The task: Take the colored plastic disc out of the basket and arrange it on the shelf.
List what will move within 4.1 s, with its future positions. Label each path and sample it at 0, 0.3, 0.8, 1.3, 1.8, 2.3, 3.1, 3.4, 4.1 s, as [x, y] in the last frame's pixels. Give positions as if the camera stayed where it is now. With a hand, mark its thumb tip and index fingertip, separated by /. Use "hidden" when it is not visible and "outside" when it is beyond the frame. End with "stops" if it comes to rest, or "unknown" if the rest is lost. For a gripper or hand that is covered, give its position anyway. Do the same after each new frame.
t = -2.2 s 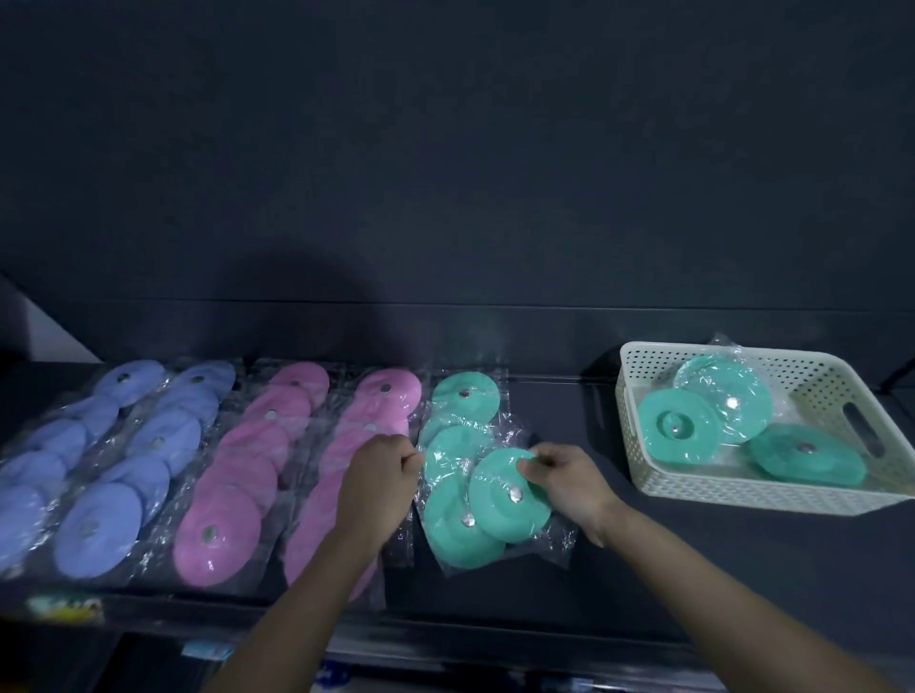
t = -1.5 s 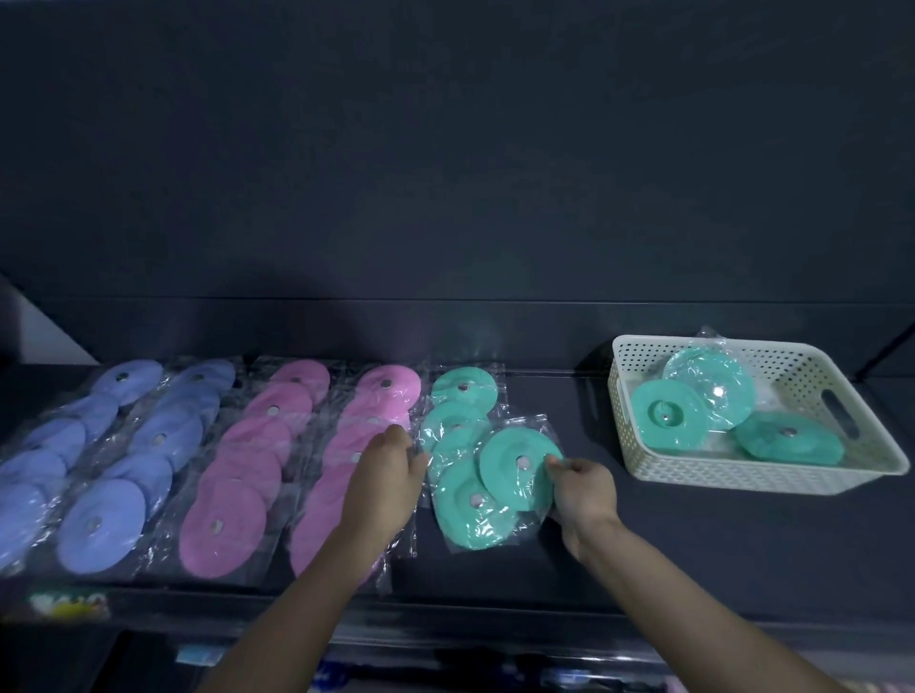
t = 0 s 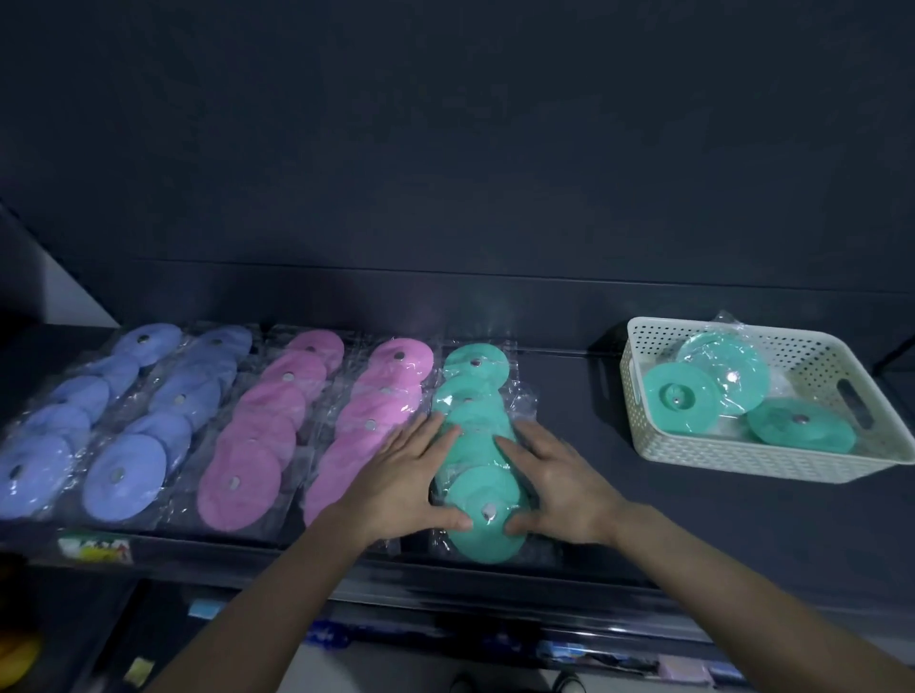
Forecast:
green plastic disc in clear wrapper: [679, 397] [679, 397] [679, 397] [679, 397] [679, 397] [679, 397] [754, 409] [766, 378] [753, 337]
green plastic disc in clear wrapper: [801, 423] [801, 423] [801, 423] [801, 423] [801, 423] [782, 418] [892, 449] outside [817, 386]
left hand: [474, 526]/[457, 418] [484, 507]/[460, 403] [478, 417]/[447, 370] [474, 428]/[450, 366] [533, 395]/[533, 364] [693, 389]/[694, 340] [760, 435]/[746, 387] [770, 375]/[768, 372] [755, 336]/[742, 341]
right hand: [499, 524]/[497, 428] [478, 518]/[488, 423] [529, 396]/[518, 405] [544, 388]/[542, 392] [616, 363]/[599, 356] [778, 405]/[756, 391] [886, 430]/[870, 403] outside [824, 356]/[856, 360]

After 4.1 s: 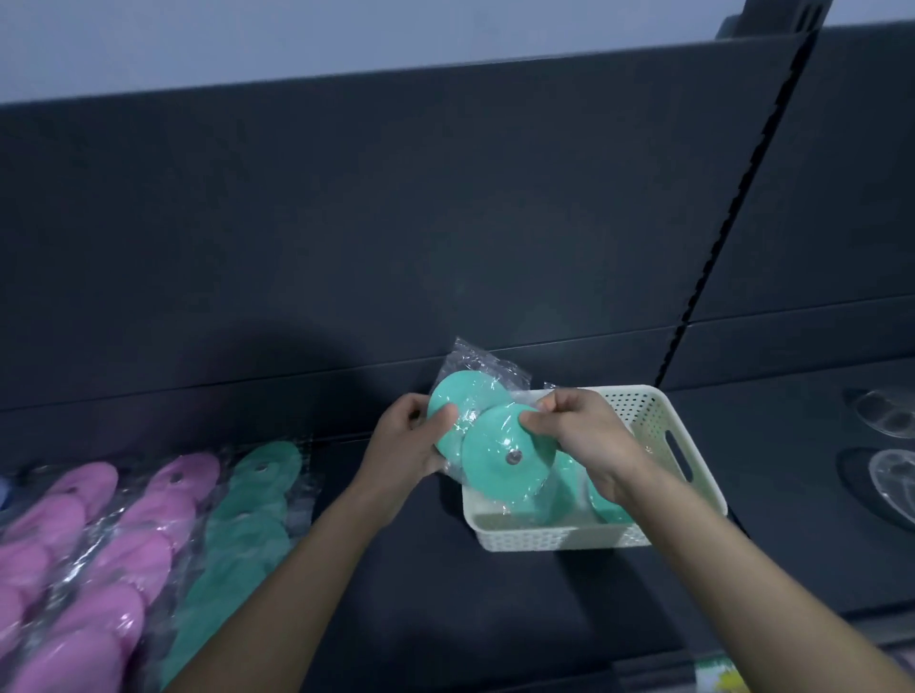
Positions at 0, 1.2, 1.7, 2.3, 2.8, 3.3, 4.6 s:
green plastic disc in clear wrapper: [466, 409] [362, 445] [353, 454] stops
green plastic disc in clear wrapper: [509, 453] [346, 500] [331, 498] [326, 492] [348, 503] [342, 505] [341, 507]
left hand: [456, 411]/[450, 417] [311, 442]/[307, 434] [297, 445]/[294, 436] [288, 452]/[294, 456] [313, 484]/[313, 465] [334, 507]/[320, 440] [336, 526]/[330, 462]
right hand: [519, 420]/[537, 422] [377, 478]/[389, 469] [362, 480]/[375, 477] [362, 478]/[371, 474] [393, 492]/[392, 472] [368, 509]/[400, 489] [376, 492]/[394, 461]

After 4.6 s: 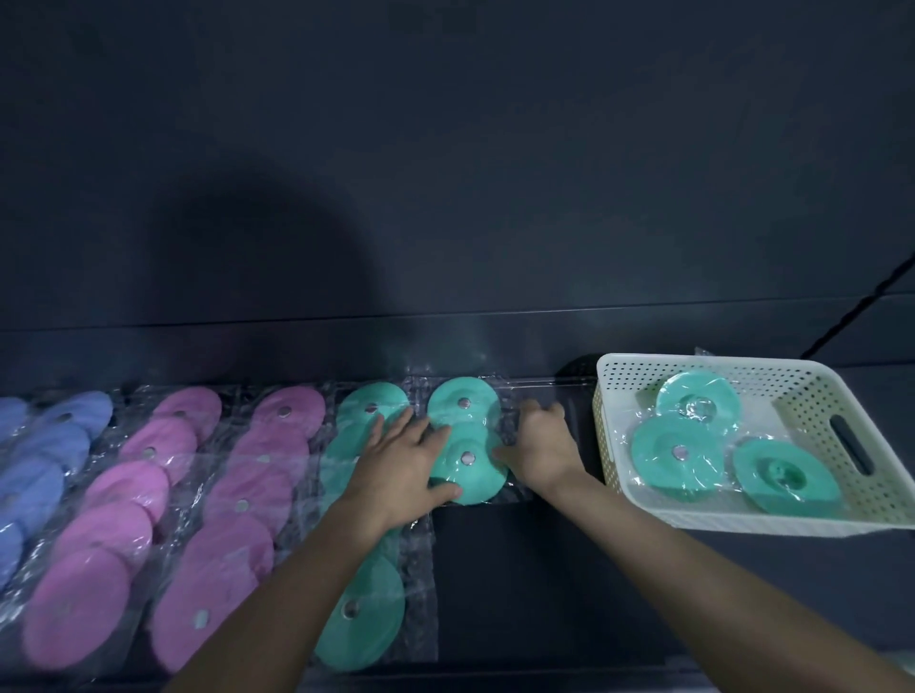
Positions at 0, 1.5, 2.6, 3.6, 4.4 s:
green plastic disc in clear wrapper: [678, 454] [689, 460] [651, 393] [474, 498] [471, 471]
green plastic disc in clear wrapper: [785, 476] [799, 483] [788, 397] [586, 451] [485, 558]
left hand: [462, 480]/[448, 412] [685, 460]/[657, 424] [648, 383]/[632, 384] [464, 465]/[470, 447] [433, 441]/[442, 429]
right hand: [499, 448]/[515, 418] [760, 471]/[774, 464] [783, 370]/[789, 370] [594, 412]/[597, 421] [503, 513]/[488, 500]

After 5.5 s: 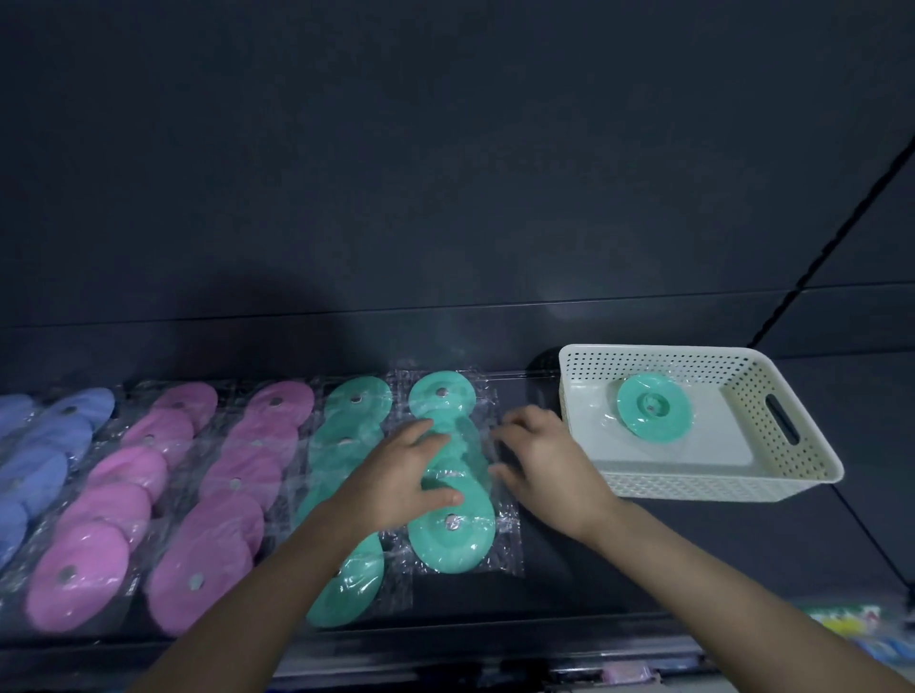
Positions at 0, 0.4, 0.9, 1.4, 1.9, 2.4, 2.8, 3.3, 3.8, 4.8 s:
green plastic disc in clear wrapper: [452, 522] [463, 497] stops
green plastic disc in clear wrapper: [653, 406] [653, 406] [644, 401] [642, 374] [575, 412] [469, 538] [462, 554] [460, 549] [457, 550] [464, 545]
left hand: [462, 492]/[449, 424] [521, 453]/[512, 403] [587, 432]/[571, 386] [593, 417]/[578, 381] [545, 421]/[526, 401] [431, 534]/[406, 525] [421, 546]/[394, 505] [422, 534]/[411, 487] [450, 572]/[420, 475] [435, 462]/[419, 423]
right hand: [494, 468]/[491, 438] [603, 404]/[598, 384] [624, 429]/[643, 393] [657, 374]/[654, 376] [590, 411]/[584, 402] [498, 535]/[508, 528] [497, 563]/[484, 475] [497, 546]/[478, 484] [480, 579]/[457, 494] [491, 441]/[494, 453]

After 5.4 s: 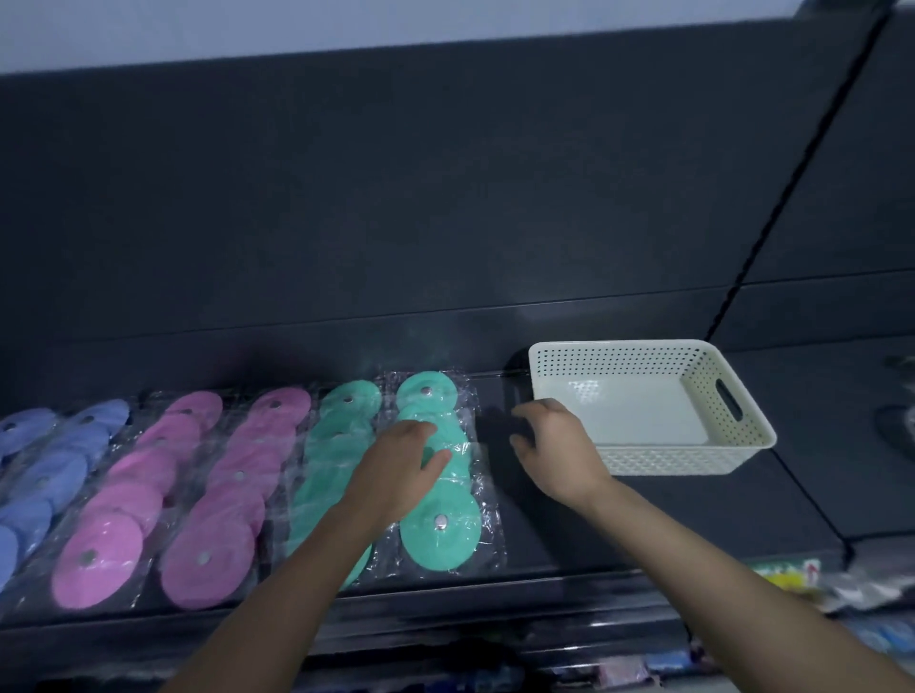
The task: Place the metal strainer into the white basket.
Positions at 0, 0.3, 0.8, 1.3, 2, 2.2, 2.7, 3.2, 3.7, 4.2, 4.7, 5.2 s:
white perforated plastic basket: [646, 407] [646, 407] [634, 408] [636, 404] [731, 415] [769, 438] [906, 443] outside [858, 381] [790, 393] [826, 393] [859, 388]
left hand: [448, 445]/[436, 419] [500, 427]/[486, 406] [554, 397]/[517, 374] [557, 403]/[544, 413] [632, 410]/[615, 419] [665, 426]/[642, 434] [802, 418]/[777, 425] [882, 385]/[893, 403] [801, 378]/[795, 393] [744, 396]/[745, 408] [788, 383]/[791, 397] [836, 383]/[838, 397]
right hand: [518, 435]/[513, 410] [602, 414]/[599, 390] [728, 397]/[731, 388] [749, 380]/[743, 399] outside/[911, 441] outside outside outside outside outside outside outside

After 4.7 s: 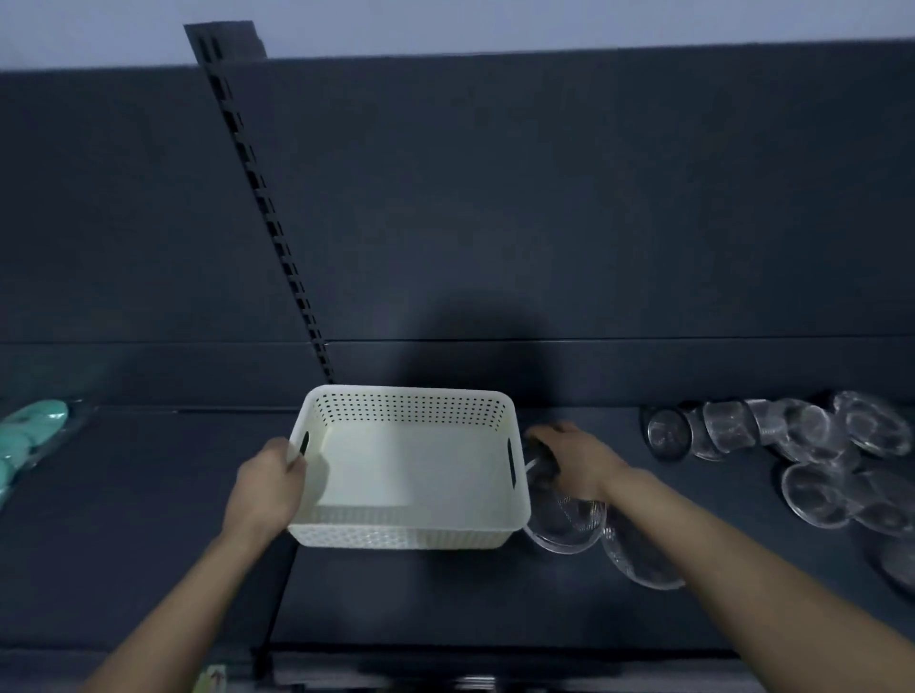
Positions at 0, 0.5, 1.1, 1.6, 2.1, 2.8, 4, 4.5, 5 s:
white perforated plastic basket: [409, 466] [467, 463] [502, 461] [492, 460] stops
wide-rimmed metal strainer: [563, 514] [612, 410] [532, 488] [504, 476] stops
small metal cup strainer: [539, 459] [614, 356] [543, 438] [546, 441] [550, 443] [550, 443] [550, 443] hidden hidden
shallow metal strainer: [643, 550] [643, 550] [643, 550] [643, 550] [678, 554] [840, 507] [718, 421] [552, 467] [530, 471]
small metal cup strainer: [901, 566] [901, 566] [901, 566] [901, 566] [901, 566] outside [766, 447] [588, 449] hidden
wide-rimmed metal strainer: outside outside outside outside outside outside [769, 465] [604, 457] [611, 490]
left hand: [289, 458]/[285, 474] [362, 462]/[360, 477] [402, 453]/[405, 442] [606, 473]/[606, 461] [690, 573]/[710, 517] [862, 511]/[862, 471] [708, 430]/[694, 385] [532, 443]/[513, 415] [653, 423]/[649, 397]
right hand: [538, 480]/[528, 436] [610, 373]/[624, 337] [537, 454]/[550, 413] [653, 464]/[646, 447] [800, 487]/[789, 469] outside [794, 440]/[780, 416] [619, 431]/[613, 423] [726, 432]/[725, 427]

